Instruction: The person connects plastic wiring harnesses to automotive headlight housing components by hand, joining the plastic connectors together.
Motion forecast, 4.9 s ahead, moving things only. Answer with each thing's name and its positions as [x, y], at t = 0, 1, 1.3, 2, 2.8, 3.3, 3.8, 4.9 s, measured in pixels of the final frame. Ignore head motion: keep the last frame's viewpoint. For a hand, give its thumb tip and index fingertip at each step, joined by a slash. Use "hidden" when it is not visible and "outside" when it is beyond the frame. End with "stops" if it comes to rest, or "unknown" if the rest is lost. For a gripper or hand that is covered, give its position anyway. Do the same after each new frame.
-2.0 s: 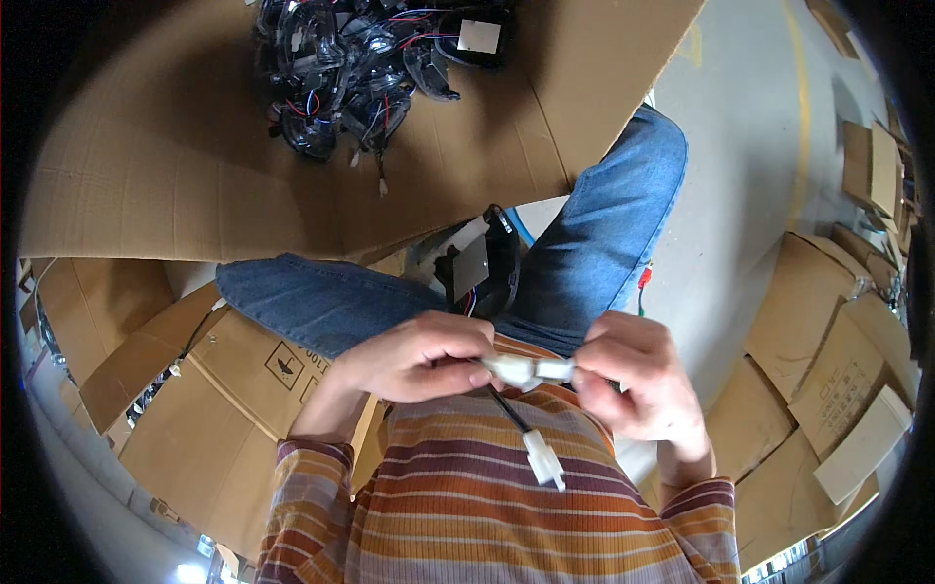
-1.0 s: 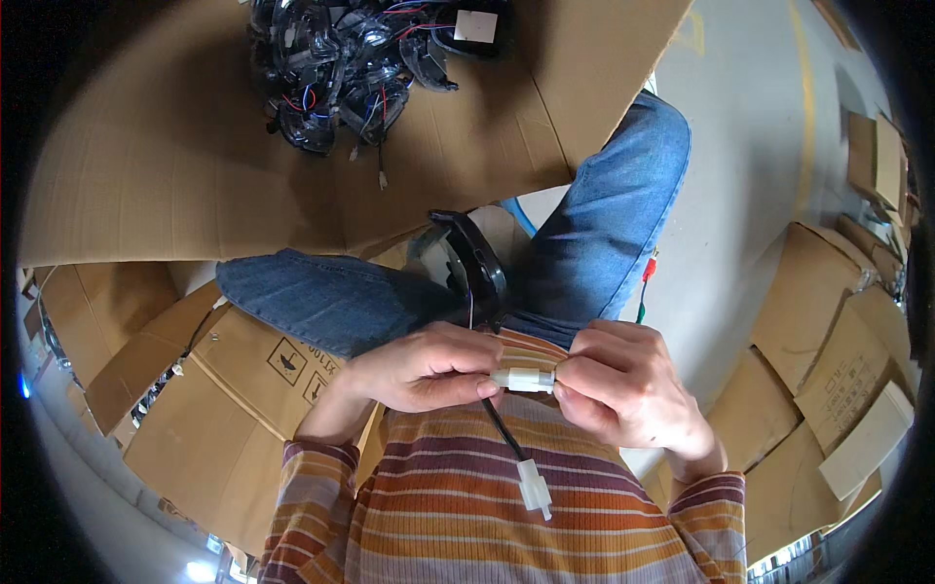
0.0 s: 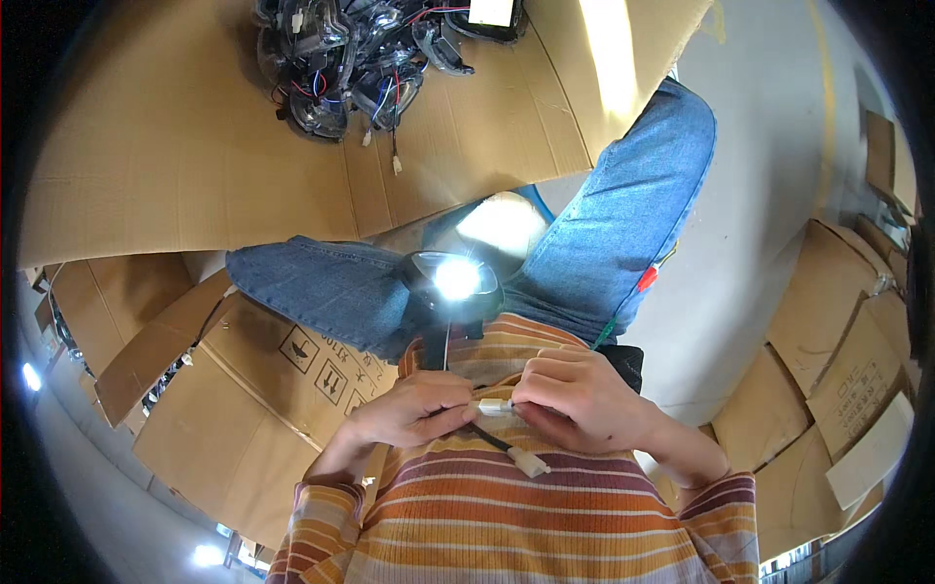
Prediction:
white test connector with power lead: [501, 407] [557, 405] [548, 397] [568, 397] [826, 221] hidden hidden [664, 344]
black headlight housing with wires: [451, 285] [449, 273] [449, 266] [445, 262] [786, 198] [743, 114] [681, 70] [676, 75]
left hand: [473, 417]/[458, 417] [458, 386]/[469, 374] [457, 377]/[467, 364] [454, 403]/[460, 385] unknown
right hand: [526, 407]/[530, 404] [581, 403]/[583, 400] [568, 400]/[573, 399] [589, 393]/[594, 389] [833, 242]/[825, 242] [745, 122]/[738, 125] [667, 89]/[666, 92] [678, 350]/[679, 343]

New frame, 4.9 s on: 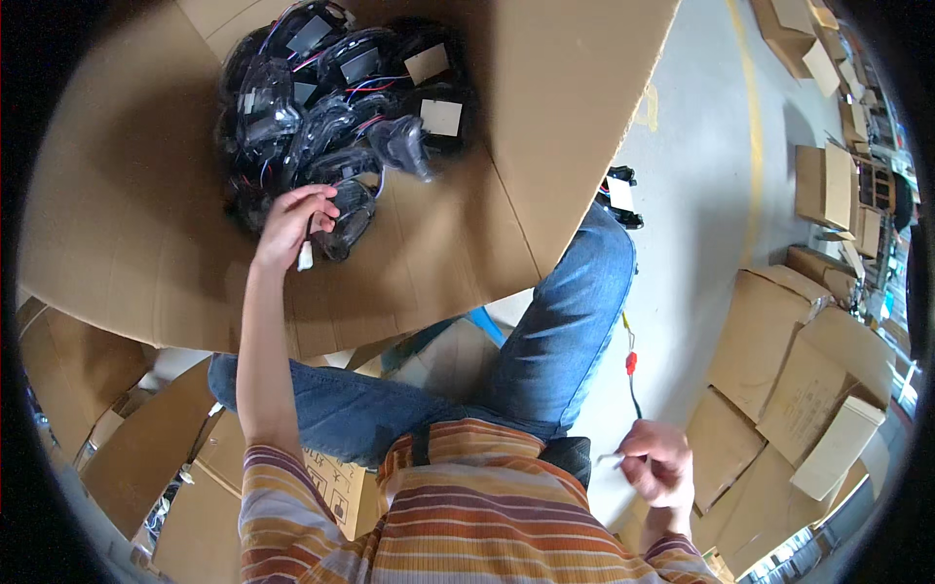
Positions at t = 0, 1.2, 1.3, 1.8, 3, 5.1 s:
white test connector with power lead: [611, 460] [535, 475] [533, 475] [531, 466] [561, 474] [538, 465]
black headlight housing with wires: [343, 219] [427, 382] [428, 384] [457, 383] [438, 378] hidden
left hand: [320, 196]/[333, 193] [493, 459]/[520, 415] [493, 462]/[521, 418] [495, 471]/[509, 444] [482, 476]/[501, 470] unknown
right hand: [622, 462]/[622, 459] [561, 471]/[566, 468] [555, 469]/[560, 466] [551, 462]/[559, 464] [578, 467]/[577, 468] [558, 460]/[561, 462]

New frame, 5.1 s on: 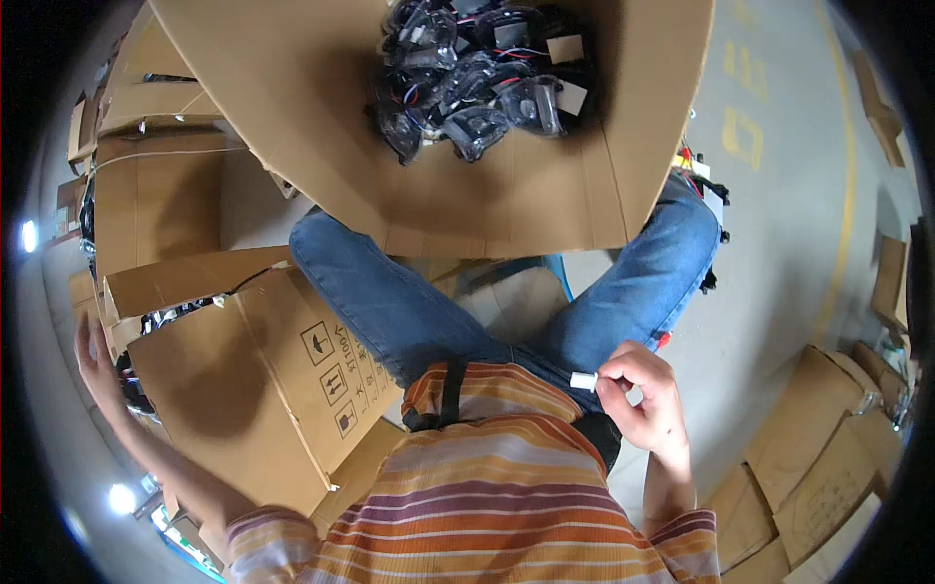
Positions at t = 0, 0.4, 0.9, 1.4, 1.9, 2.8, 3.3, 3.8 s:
white test connector with power lead: [583, 381] [578, 364] [564, 320] [553, 317] [547, 305] [535, 353] [581, 365] [536, 384]
black headlight housing with wires: [397, 128] [402, 131] [425, 125] [436, 130] [437, 143] [458, 245] [487, 279] [492, 275]
left hand: [92, 334]/[87, 320] [395, 123]/[382, 120] [445, 147]/[438, 142] [417, 128]/[423, 130] [421, 132]/[417, 130] [489, 308]/[509, 269] [482, 358]/[498, 363] [475, 387]/[476, 383]
right hand: [603, 384]/[607, 383] [595, 368]/[597, 367] [576, 328]/[575, 321] [568, 320]/[566, 315] [563, 309]/[561, 305] [555, 357]/[555, 348] [604, 362]/[600, 351] [557, 386]/[560, 380]

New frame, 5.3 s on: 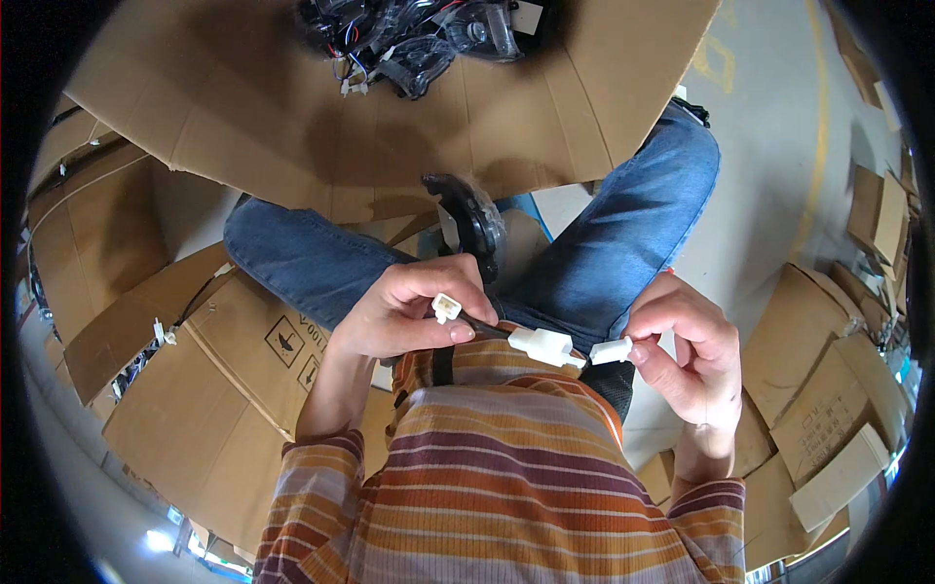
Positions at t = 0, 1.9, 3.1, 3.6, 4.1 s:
white test connector with power lead: [611, 350] [607, 343] [578, 272] [569, 316] [574, 347]
black headlight housing with wires: hidden [398, 5] [372, 22] [421, 111] [459, 144]
right hand: [626, 347]/[630, 335] [637, 338]/[642, 333] [597, 273]/[597, 263] [588, 314]/[591, 302] [595, 343]/[598, 339]

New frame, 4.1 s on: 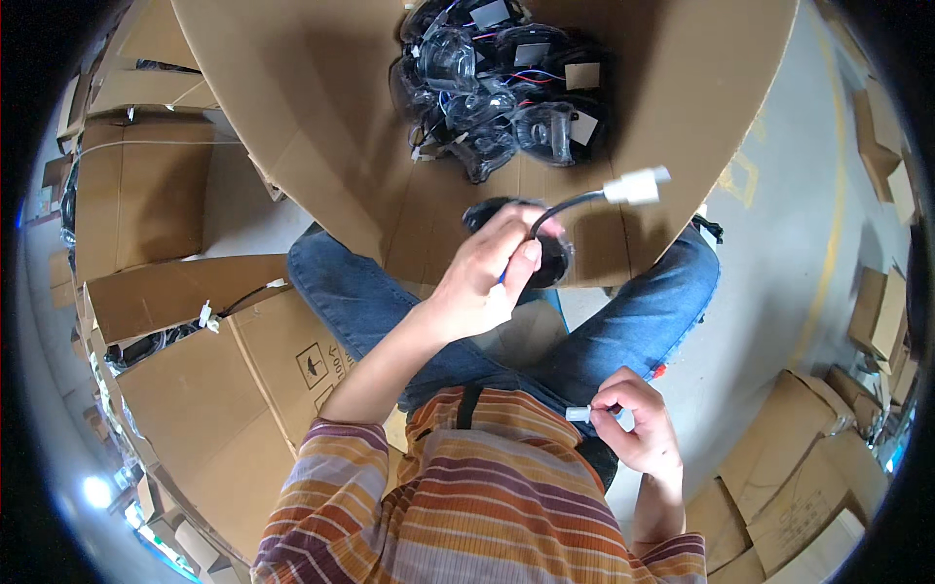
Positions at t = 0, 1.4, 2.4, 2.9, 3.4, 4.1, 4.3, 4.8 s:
white test connector with power lead: [579, 413] [601, 403] [601, 414] [650, 400] [611, 407] [616, 372] [615, 369] [613, 363]
black headlight housing with wires: [520, 241] [518, 297] [524, 301] [488, 339] hidden hidden hidden hidden
black headlight housing with wires: [486, 150] [486, 150] [486, 150] [486, 150] [486, 150] [486, 150] [486, 150] [474, 166]
left hand: [542, 253]/[539, 247] [537, 342]/[545, 331] [515, 390]/[523, 385] [371, 456]/[354, 434] unknown
right hand: [595, 413]/[598, 409] [618, 404]/[624, 399] [610, 417]/[615, 415] [658, 403]/[660, 404] [628, 404]/[632, 404] [631, 374]/[633, 372] [628, 357]/[630, 356] [618, 352]/[619, 349]

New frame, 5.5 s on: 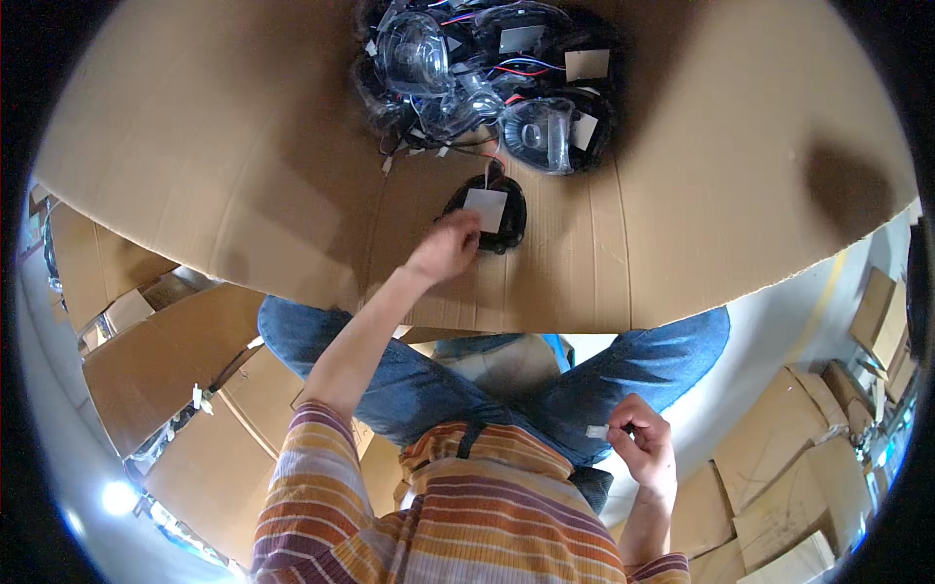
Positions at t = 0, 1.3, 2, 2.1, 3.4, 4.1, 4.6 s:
white test connector with power lead: [596, 432] [585, 435] [582, 434] [582, 437] [576, 514] [558, 504] [557, 491]
black headlight housing with wires: [486, 213] [508, 195] [476, 226] [478, 229] [517, 446] [526, 445] [523, 428]
left hand: [478, 236]/[474, 230] [482, 170]/[469, 169] [478, 215]/[473, 182] [470, 226]/[464, 190] [512, 496]/[504, 500] [502, 505]/[498, 503] [512, 500]/[509, 500]
right hand: [609, 433]/[611, 431] [601, 438]/[597, 435] [598, 438]/[597, 435] [597, 439]/[595, 436] [592, 511]/[593, 512] [579, 505]/[581, 509] [573, 495]/[577, 495]

